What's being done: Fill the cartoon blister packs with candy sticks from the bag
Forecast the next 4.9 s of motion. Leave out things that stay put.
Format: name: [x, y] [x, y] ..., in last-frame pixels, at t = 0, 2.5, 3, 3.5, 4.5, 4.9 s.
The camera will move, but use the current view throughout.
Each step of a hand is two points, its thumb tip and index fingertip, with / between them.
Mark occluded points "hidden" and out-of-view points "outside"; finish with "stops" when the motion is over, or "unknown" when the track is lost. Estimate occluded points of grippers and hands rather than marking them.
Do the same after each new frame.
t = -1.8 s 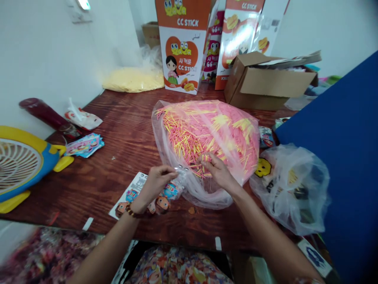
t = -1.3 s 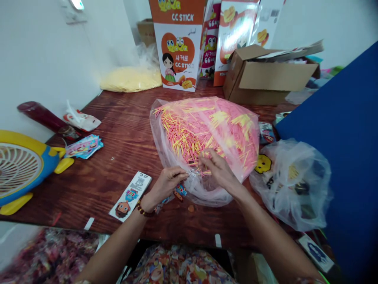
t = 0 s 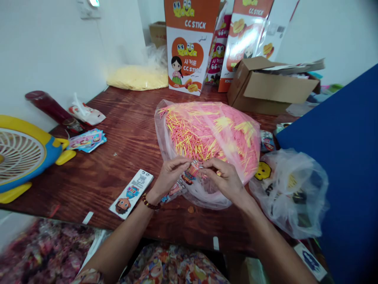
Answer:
cartoon blister pack: [189, 174] [164, 196] stops
cartoon blister pack: [132, 193] [134, 191] [131, 191] [131, 189] [153, 189] [175, 191]
bunch of pink and yellow candy sticks: [193, 168] [174, 190] stops
left hand: [191, 165]/[194, 164] [138, 173]/[136, 174] [132, 171]/[131, 172] [131, 171]/[129, 171] [159, 171]/[156, 171] [184, 173]/[180, 176]
right hand: [202, 167]/[203, 170] [217, 156]/[217, 160] [214, 152]/[220, 158] [210, 159]/[211, 159] [208, 162]/[207, 165] [207, 162]/[206, 162]

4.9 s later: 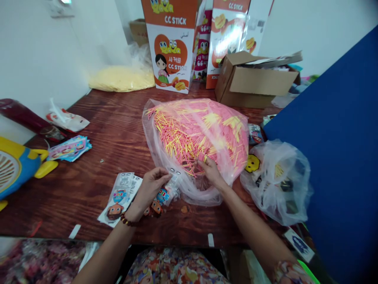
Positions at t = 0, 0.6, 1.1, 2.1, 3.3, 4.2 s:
cartoon blister pack: [164, 194] [177, 193] [175, 192] [184, 181] [141, 173] [138, 185]
bunch of pink and yellow candy sticks: [201, 162] [192, 165] [201, 161] [193, 164] [146, 167] [144, 176]
left hand: [173, 175]/[169, 178] [187, 174]/[182, 181] [186, 174]/[184, 182] [189, 167]/[191, 169] [142, 157]/[149, 157] [144, 185]/[145, 185]
right hand: [197, 160]/[196, 161] [191, 170]/[187, 168] [199, 159]/[197, 161] [197, 156]/[188, 153] [149, 163]/[153, 167] [143, 173]/[148, 175]

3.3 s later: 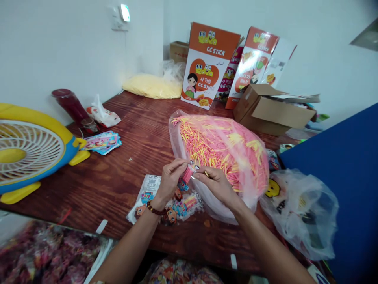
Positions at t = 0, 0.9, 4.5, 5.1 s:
cartoon blister pack: [184, 180] [176, 191] [191, 211] [191, 211]
cartoon blister pack: [147, 196] [147, 196] [162, 186] [196, 199]
bunch of pink and yellow candy sticks: [187, 174] [181, 183] [195, 203] hidden
left hand: [188, 165]/[192, 166] [183, 191]/[181, 192] [161, 173]/[159, 171] [203, 183]/[199, 185]
right hand: [196, 172]/[196, 176] [188, 180]/[189, 183] [228, 169]/[225, 170] [223, 174]/[221, 177]

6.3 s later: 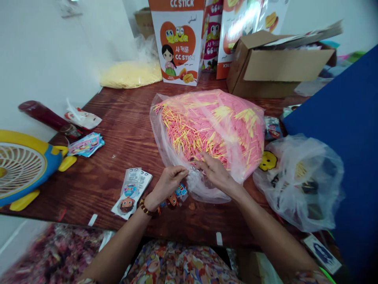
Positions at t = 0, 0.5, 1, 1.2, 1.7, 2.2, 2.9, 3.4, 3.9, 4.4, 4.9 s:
cartoon blister pack: [181, 189] [185, 189] [186, 187] [190, 184] [193, 182] [197, 177] [205, 160] [199, 158] [186, 168] [181, 167] [182, 173]
bunch of pink and yellow candy sticks: [200, 157] [207, 156] [207, 157] [211, 155] [216, 153] [215, 151] [211, 150] [201, 151] [190, 160] [185, 160] [186, 164]
left hand: [189, 172]/[184, 181] [192, 170]/[189, 179] [192, 169]/[189, 178] [196, 165]/[196, 173] [202, 166]/[201, 173] [203, 162]/[203, 168] [210, 149]/[209, 150] [196, 146]/[200, 145] [189, 164]/[185, 167] [186, 166]/[184, 168] [188, 176]/[188, 170]
right hand: [197, 161]/[197, 162] [208, 148]/[204, 152] [207, 149]/[204, 153] [213, 146]/[210, 149] [219, 145]/[215, 147] [216, 146]/[205, 148] [218, 140]/[209, 136] [209, 145]/[206, 147] [190, 158]/[191, 155] [188, 155]/[188, 153] [191, 155]/[194, 161]

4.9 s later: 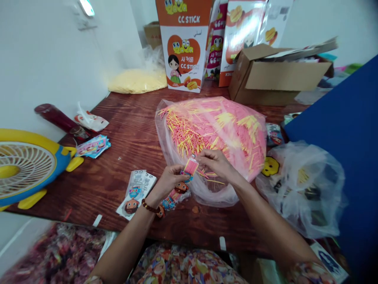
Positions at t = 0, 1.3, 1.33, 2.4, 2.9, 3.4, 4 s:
cartoon blister pack: [187, 175] [171, 188] [170, 192] [173, 194] stops
cartoon blister pack: [135, 192] [135, 192] [135, 192] [135, 192] [134, 191] [130, 185] [158, 184]
bunch of pink and yellow candy sticks: [191, 166] [177, 181] [176, 184] [177, 189] stops
left hand: [193, 178]/[193, 173] [176, 189]/[177, 184] [173, 189]/[174, 184] [141, 178]/[132, 175] [135, 176]/[130, 174] [128, 171]/[124, 170] [157, 169]/[155, 168]
right hand: [197, 158]/[199, 164] [184, 175]/[186, 180] [183, 176]/[185, 181] [231, 158]/[229, 160] [227, 159]/[225, 158] [227, 159]/[225, 160] [212, 153]/[212, 153]

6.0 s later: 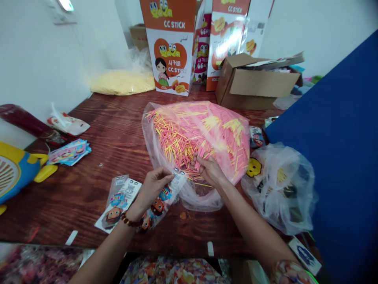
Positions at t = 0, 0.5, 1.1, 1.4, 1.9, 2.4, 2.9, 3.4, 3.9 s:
cartoon blister pack: [167, 194] [174, 188] [155, 167] [161, 170] [167, 190] [175, 190] [174, 192] [175, 188] [179, 183]
bunch of mostly pink candy sticks: [199, 160] [191, 163] [188, 165] [191, 156] [195, 155] [198, 156] [197, 157] [195, 159] [193, 160]
left hand: [175, 175]/[172, 179] [184, 172]/[181, 179] [157, 157]/[157, 160] [165, 159]/[163, 163] [177, 171]/[174, 180] [183, 170]/[181, 180] [184, 172]/[180, 182] [182, 169]/[182, 179] [186, 166]/[188, 171]
right hand: [197, 157]/[195, 155] [190, 169]/[189, 169] [187, 169]/[188, 169] [187, 158]/[186, 160] [190, 157]/[189, 159] [198, 150]/[191, 156] [198, 149]/[191, 154] [195, 156]/[188, 158] [192, 158]/[186, 153]

